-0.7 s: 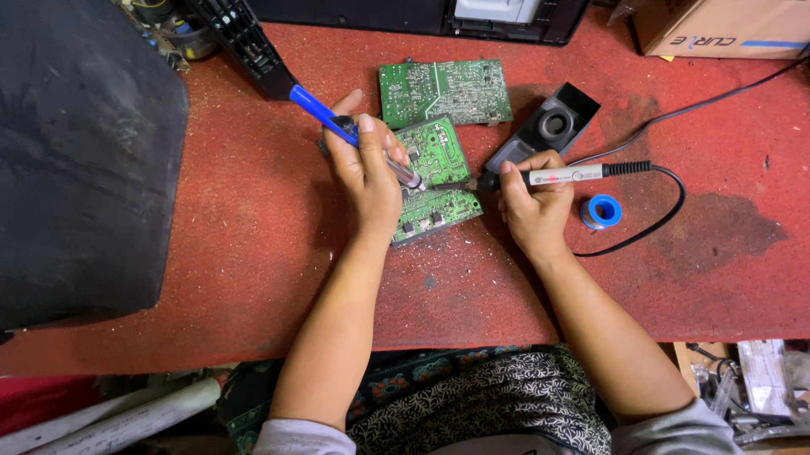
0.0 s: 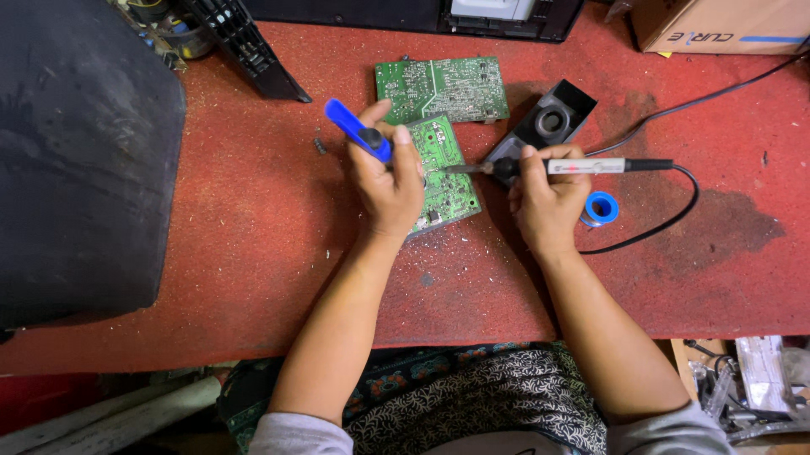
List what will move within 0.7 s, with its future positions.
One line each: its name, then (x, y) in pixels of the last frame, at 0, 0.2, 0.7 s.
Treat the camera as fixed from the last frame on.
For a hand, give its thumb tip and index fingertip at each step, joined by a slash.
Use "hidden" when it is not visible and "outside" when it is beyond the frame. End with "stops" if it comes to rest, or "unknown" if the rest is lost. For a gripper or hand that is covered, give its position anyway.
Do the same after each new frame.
blue and silver desoldering pump: (376, 144) (399, 155) (320, 155)
left hand: (402, 130)/(387, 105) (417, 146)/(409, 120) (240, 123)/(319, 163)

